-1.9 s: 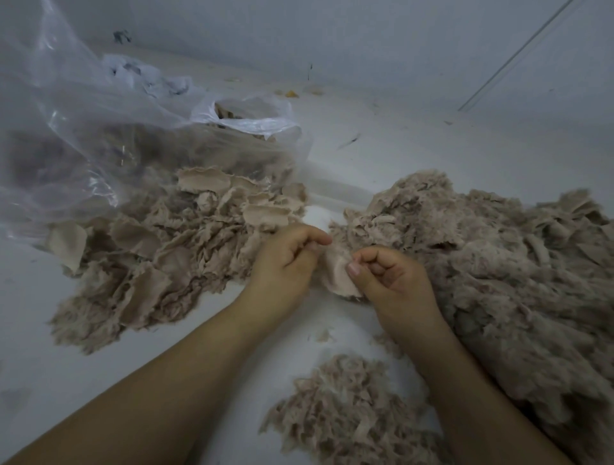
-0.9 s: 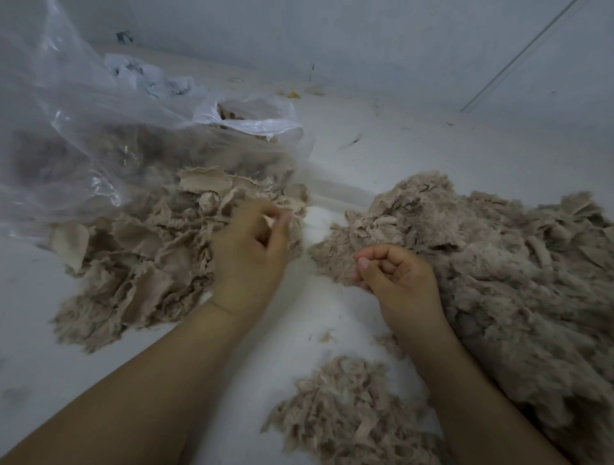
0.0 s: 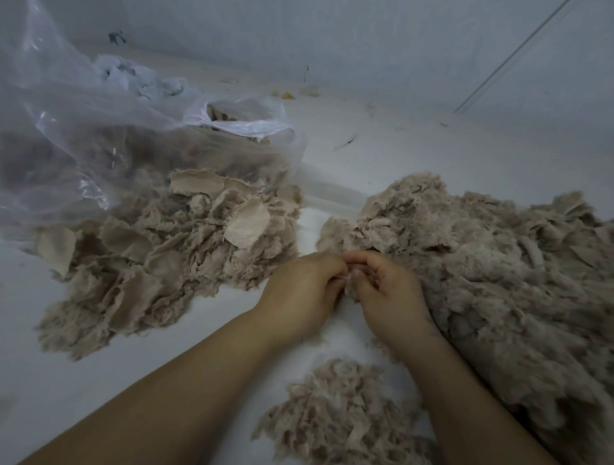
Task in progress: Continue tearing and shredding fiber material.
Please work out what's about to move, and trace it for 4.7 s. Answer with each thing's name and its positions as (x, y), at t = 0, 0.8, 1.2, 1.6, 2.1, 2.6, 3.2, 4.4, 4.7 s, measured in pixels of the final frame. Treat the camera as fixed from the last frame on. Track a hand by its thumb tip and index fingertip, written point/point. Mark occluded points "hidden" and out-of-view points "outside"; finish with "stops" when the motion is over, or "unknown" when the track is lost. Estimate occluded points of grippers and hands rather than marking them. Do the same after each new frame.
crumpled beige fiber piece: (349, 279) (337, 261) (337, 255) (340, 261) (342, 259) (334, 254) (330, 261) (340, 278) (327, 264)
left hand: (340, 273)/(345, 278) (323, 243)/(324, 254) (318, 232)/(324, 244) (319, 235)/(322, 251) (314, 237)/(320, 249) (315, 236)/(322, 247) (338, 249)/(337, 255) (344, 276)/(334, 274) (335, 262)/(325, 269)
right hand: (354, 268)/(339, 256) (350, 267)/(345, 237) (348, 267)/(346, 229) (370, 259)/(359, 245) (378, 251)/(365, 244) (328, 271)/(338, 249) (330, 276)/(331, 285) (371, 248)/(367, 276) (362, 255)/(364, 282)

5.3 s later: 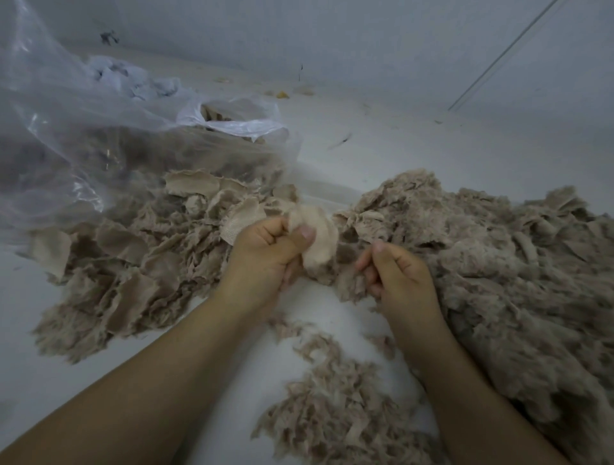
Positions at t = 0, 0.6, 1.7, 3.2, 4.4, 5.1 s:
crumpled beige fiber piece: (313, 236) (191, 213) (191, 213) (191, 213) (191, 213) hidden
ragged beige fiber strip: (350, 282) (328, 271) (336, 264) (329, 261) (330, 251) (190, 231)
left hand: (310, 228)/(306, 244) (320, 265)/(321, 263) (342, 253)/(344, 266) (326, 242)/(330, 267) (327, 249)/(330, 259) (357, 294)/(356, 277)
right hand: (377, 241)/(358, 269) (337, 269)/(326, 254) (346, 263)/(345, 272) (334, 263)/(337, 280) (369, 249)/(356, 272) (379, 242)/(364, 273)

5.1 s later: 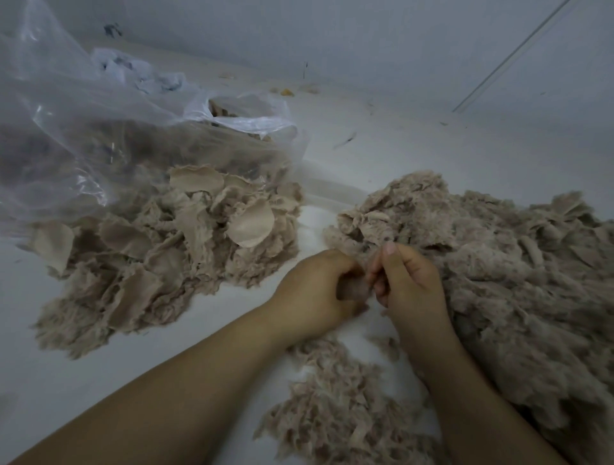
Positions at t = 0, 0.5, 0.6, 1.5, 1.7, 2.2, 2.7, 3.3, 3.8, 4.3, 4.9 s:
thin beige fiber scrap: (354, 286) (344, 265) (342, 263) (347, 262) (341, 267) (342, 259) (338, 266) (332, 256) (277, 231) (264, 245) (264, 245)
folded beige fiber scrap: hidden hidden hidden hidden hidden hidden hidden hidden (352, 260) (363, 274) (348, 273)
left hand: (361, 295)/(361, 278) (324, 248)/(334, 251) (324, 249)/(332, 253) (334, 245)/(337, 256) (347, 251)/(335, 268) (354, 256)/(339, 271) (335, 234)/(326, 272) (324, 237)/(320, 256) (256, 243)/(257, 249) (338, 272)/(339, 264) (330, 258)/(332, 275)
right hand: (386, 243)/(369, 274) (371, 247)/(350, 257) (356, 259)/(347, 254) (361, 255)/(358, 261) (354, 256)/(353, 263) (352, 261)/(350, 260) (350, 259)/(350, 285) (348, 264)/(352, 286) (355, 271)/(355, 244) (359, 274)/(348, 260) (375, 247)/(361, 249)

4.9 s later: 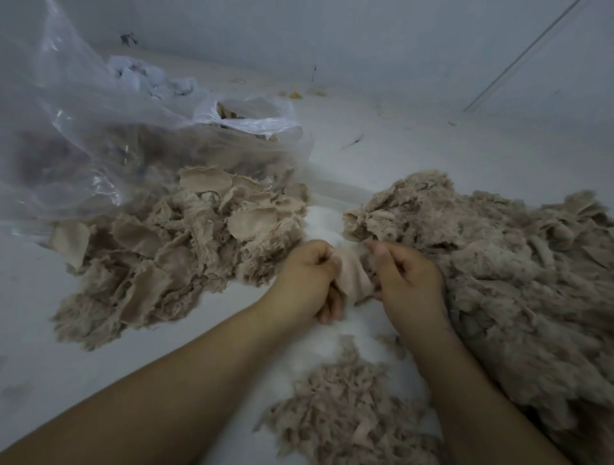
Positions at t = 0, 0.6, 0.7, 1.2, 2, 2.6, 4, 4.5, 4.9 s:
folded beige fiber scrap: (353, 272) (348, 254) (348, 258) (357, 284) (311, 248) hidden hidden hidden hidden
small beige fiber tuft: hidden hidden hidden hidden (365, 275) (321, 242) hidden hidden hidden
small jagged beige fiber flake: hidden hidden hidden hidden hidden (368, 272) (347, 255) (354, 259) (358, 265)
left hand: (335, 257)/(337, 273) (336, 245)/(340, 256) (333, 243)/(336, 254) (349, 265)/(349, 273) (352, 272)/(352, 280) (308, 242)/(317, 252) (334, 236)/(334, 273) (331, 271)/(334, 256) (332, 254)/(333, 262)
right hand: (380, 246)/(366, 248) (359, 250)/(354, 268) (362, 253)/(360, 276) (371, 252)/(368, 270) (385, 249)/(373, 252) (388, 257)/(384, 246) (354, 264)/(366, 234) (385, 245)/(373, 266) (386, 248)/(377, 259)

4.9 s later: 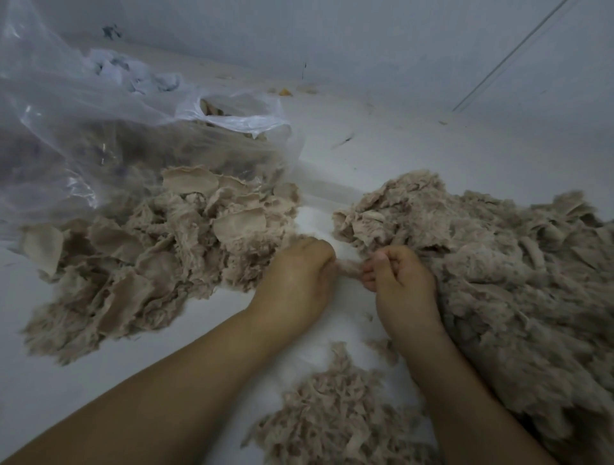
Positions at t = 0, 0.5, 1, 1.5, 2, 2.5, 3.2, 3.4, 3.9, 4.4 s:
oblong beige fiber flake: hidden (351, 285) (346, 259) (331, 283) (331, 269) (306, 243) (281, 242) stops
left hand: (323, 257)/(323, 266) (339, 270)/(342, 272) (335, 270)/(332, 279) (332, 253)/(341, 259) (323, 248)/(318, 255) (293, 226)/(294, 236) (342, 297)/(358, 290) (344, 283)/(355, 273) (344, 263)/(347, 273) (338, 251)/(344, 272)
right hand: (378, 250)/(369, 262) (357, 261)/(354, 253) (356, 261)/(354, 248) (350, 266)/(344, 259) (367, 258)/(358, 254) (354, 262)/(342, 265) (362, 268)/(353, 269) (364, 265)/(356, 266) (372, 270)/(365, 267) (373, 258)/(366, 259)

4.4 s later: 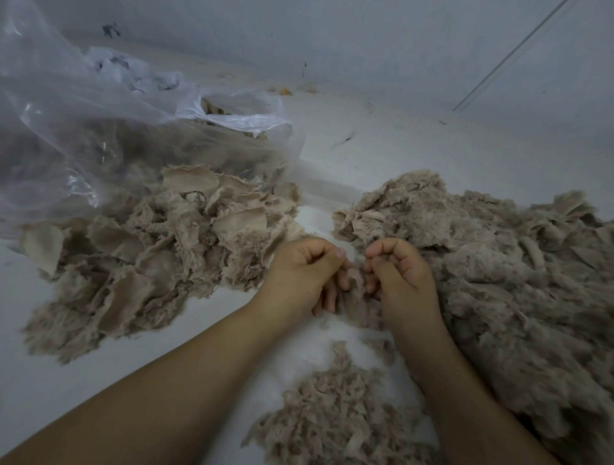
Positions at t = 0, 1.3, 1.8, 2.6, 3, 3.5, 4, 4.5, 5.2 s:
ragged beige fiber clump: (357, 295) (349, 294) (339, 278) (355, 264) (353, 271) (359, 295) (330, 249) (340, 256) (311, 234)
left hand: (338, 250)/(344, 271) (350, 263)/(346, 264) (334, 242)/(339, 261) (339, 243)/(336, 278) (351, 256)/(338, 271) (363, 284)/(351, 290) (319, 226)/(324, 242) (327, 239)/(326, 249) (306, 219)/(309, 236)
right hand: (373, 257)/(367, 258) (354, 260)/(354, 252) (377, 247)/(368, 246) (345, 262)/(362, 238) (366, 258)/(363, 242) (362, 254)/(353, 258) (363, 261)/(352, 284) (349, 255)/(354, 287) (358, 256)/(355, 281)

